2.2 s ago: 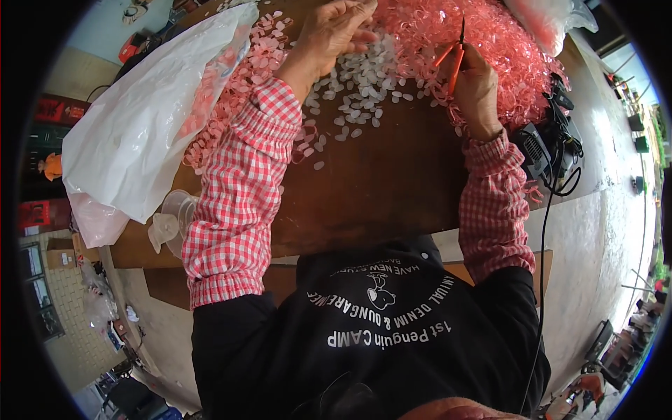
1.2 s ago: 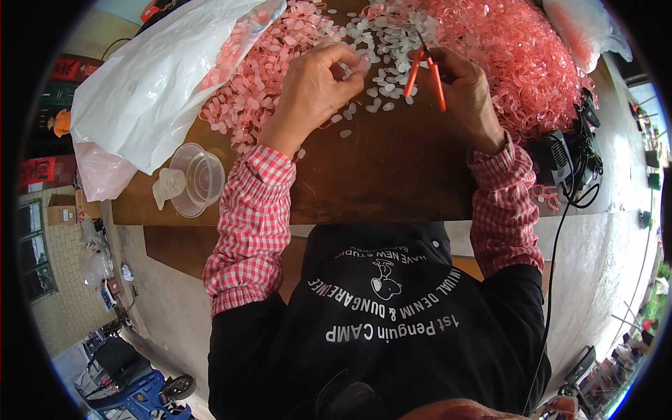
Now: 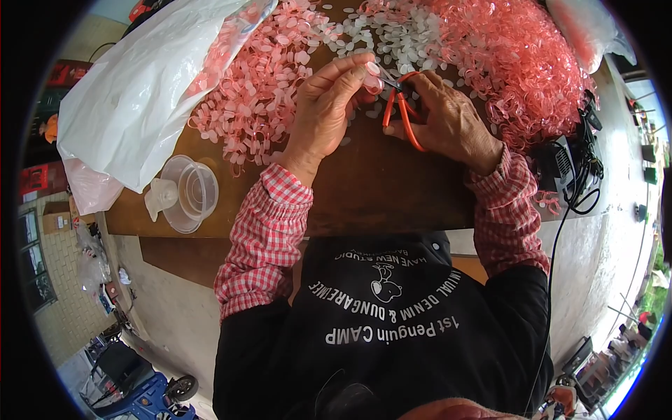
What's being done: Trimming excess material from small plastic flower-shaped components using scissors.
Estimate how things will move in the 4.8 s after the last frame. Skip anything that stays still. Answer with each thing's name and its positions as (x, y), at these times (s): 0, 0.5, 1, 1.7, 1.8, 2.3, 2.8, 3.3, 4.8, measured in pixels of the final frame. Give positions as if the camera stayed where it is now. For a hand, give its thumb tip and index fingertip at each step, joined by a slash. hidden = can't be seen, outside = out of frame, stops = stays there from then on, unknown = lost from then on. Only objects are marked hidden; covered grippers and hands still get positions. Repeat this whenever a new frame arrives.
orange-handled scissors: (401, 94) (403, 93) (421, 80) (427, 72) (425, 72) (441, 71) (423, 72) (416, 86) (408, 94)
small bunch of pink plastic pieces: (372, 76) (377, 74) (380, 78) (399, 82) (399, 82) (403, 81) (383, 88) (396, 90) (380, 76)
left hand: (355, 72)/(369, 58) (366, 73)/(375, 63) (371, 75)/(377, 66) (396, 89)/(398, 80) (397, 90)/(398, 81) (402, 96)/(397, 92) (387, 92)/(383, 81) (397, 92)/(396, 90) (372, 83)/(371, 80)
right hand: (393, 128)/(405, 78) (389, 117)/(412, 85) (403, 96)/(422, 96) (409, 84)/(410, 75) (410, 84)/(412, 76) (411, 78)/(416, 80) (406, 95)/(414, 83) (408, 96)/(416, 74) (411, 104)/(429, 86)

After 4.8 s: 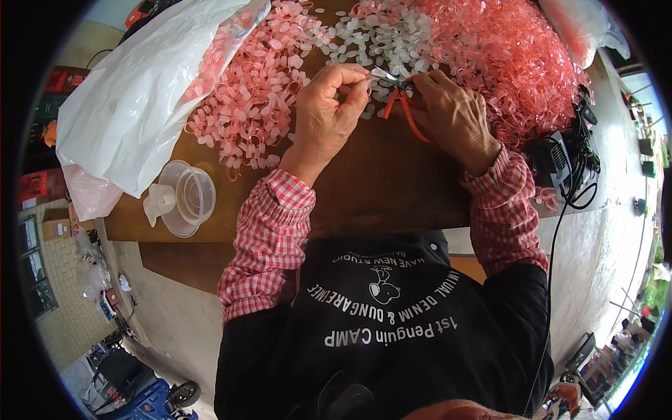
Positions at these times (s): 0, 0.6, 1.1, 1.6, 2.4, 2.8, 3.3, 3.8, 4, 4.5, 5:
orange-handled scissors: (401, 94) (427, 70) (410, 73) (399, 80) (441, 66) (419, 79) (427, 76) (435, 71) (428, 71) (400, 92) (394, 92)
small bunch of pink plastic pieces: (373, 78) (386, 81) (392, 91) (392, 87) (392, 80) (385, 78) (390, 94) (401, 100) (399, 90) (372, 69) (370, 66)
left hand: (365, 85)/(363, 82) (374, 81)/(378, 81) (396, 93)/(387, 91) (390, 88)/(382, 82) (389, 91)/(384, 89) (374, 77)/(376, 77) (389, 94)/(384, 89) (402, 112)/(399, 104) (397, 104)/(395, 99) (380, 89)/(372, 82) (380, 84)/(372, 78)
right hand: (404, 104)/(422, 86) (404, 83)/(402, 77) (399, 88)/(404, 78) (407, 84)/(414, 75) (413, 82)/(410, 75) (394, 94)/(397, 85) (401, 99)/(406, 87) (408, 86)/(406, 84) (405, 91)/(408, 81) (400, 109)/(413, 81) (398, 115)/(407, 84)

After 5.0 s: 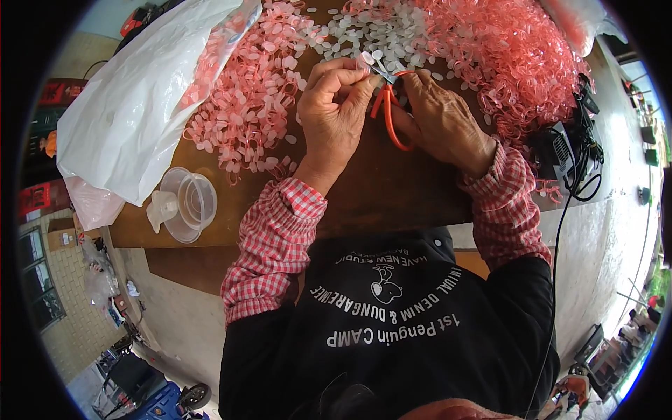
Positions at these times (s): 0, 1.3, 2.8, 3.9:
orange-handled scissors: (391, 88) (414, 68) (385, 88) (401, 92)
small bunch of pink plastic pieces: (364, 63) (388, 78) (362, 58) (371, 67)
left hand: (376, 81)/(367, 75) (387, 87)/(389, 83) (366, 73)/(369, 66) (368, 76)/(377, 85)
right hand: (396, 111)/(404, 79) (393, 86)/(391, 80) (368, 130)/(384, 94) (391, 105)/(420, 98)

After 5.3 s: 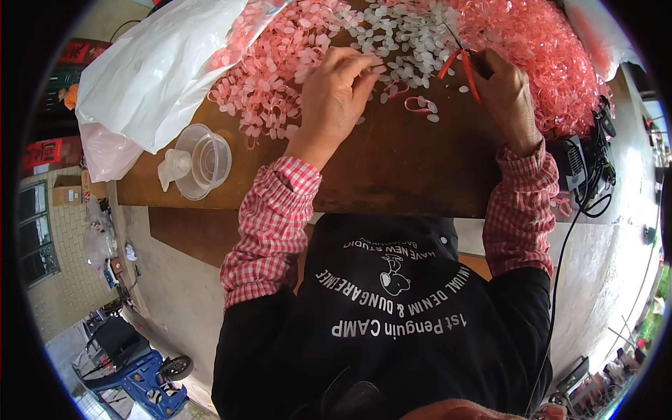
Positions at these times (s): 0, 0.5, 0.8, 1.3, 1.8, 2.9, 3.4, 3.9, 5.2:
orange-handled scissors: (462, 58) (437, 64) (427, 73) (426, 75) (428, 75) (442, 62) (465, 55) (425, 77) (422, 76)
small bunch of pink plastic pieces: (375, 69) (396, 48) (403, 56) (401, 58) (406, 62) (418, 73) (408, 57) (397, 51) (399, 54)
left hand: (369, 80)/(366, 64) (382, 41)/(397, 43) (393, 54)/(406, 50) (394, 59)/(403, 50) (404, 64)/(413, 57) (419, 82)/(416, 75) (416, 74)/(411, 73) (408, 69)/(400, 65) (399, 63)/(392, 64)
right hand: (463, 64)/(477, 61) (430, 80)/(443, 57) (428, 89)/(435, 62) (419, 102)/(433, 60) (435, 91)/(440, 56) (423, 83)/(427, 66) (445, 66)/(451, 62) (424, 93)/(437, 70) (420, 87)/(444, 81)

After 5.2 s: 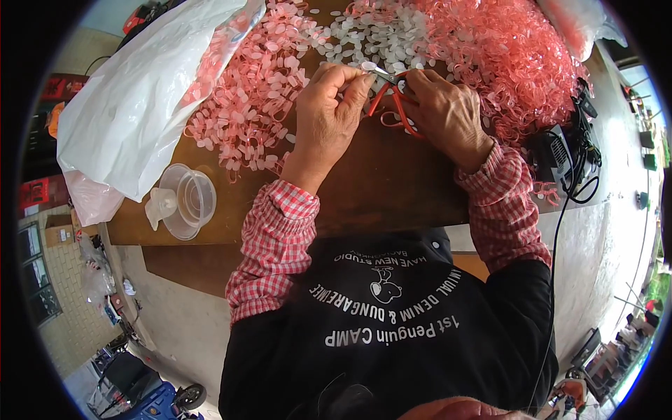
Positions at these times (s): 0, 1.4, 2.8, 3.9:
orange-handled scissors: (393, 88) (415, 72) (417, 80) (395, 89)
small bunch of pink plastic pieces: (368, 69) (388, 87) (390, 91) (370, 69)
left hand: (368, 79)/(361, 81) (384, 92)/(389, 97) (378, 93)/(383, 88) (374, 85)/(371, 81)
right hand: (392, 100)/(416, 90) (393, 98)/(390, 83) (403, 99)/(399, 81) (396, 105)/(408, 79)

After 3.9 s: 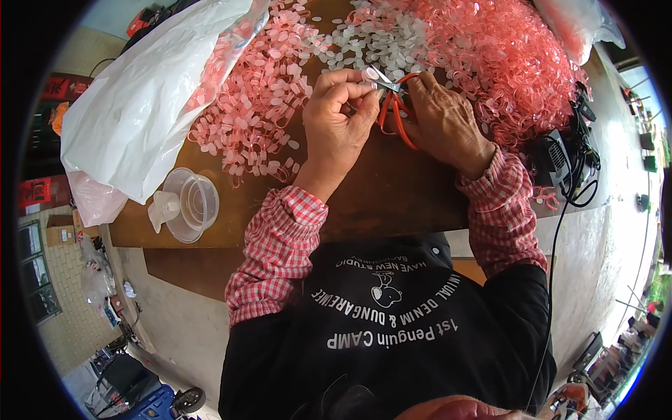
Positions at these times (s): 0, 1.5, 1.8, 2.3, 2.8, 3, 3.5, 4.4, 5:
orange-handled scissors: (396, 97) (405, 92) (398, 96) (397, 102) (398, 100) (399, 100) (400, 97) (398, 95) (454, 61)
small bunch of pink plastic pieces: (371, 78) (363, 88) (370, 89) (373, 89) (372, 85) (371, 84) (370, 88) (384, 105) (387, 116)
left hand: (375, 93)/(372, 89) (359, 84)/(365, 81) (364, 88)/(369, 84) (371, 91)/(373, 86) (367, 89)/(372, 87) (367, 88)/(370, 85) (367, 91)/(370, 89) (387, 109)/(386, 101) (373, 99)/(376, 88)
right hand: (397, 112)/(408, 87) (405, 106)/(414, 83) (402, 110)/(411, 84) (405, 115)/(411, 92) (398, 108)/(416, 100) (399, 109)/(421, 107) (402, 104)/(419, 95) (400, 104)/(405, 93) (435, 70)/(440, 70)

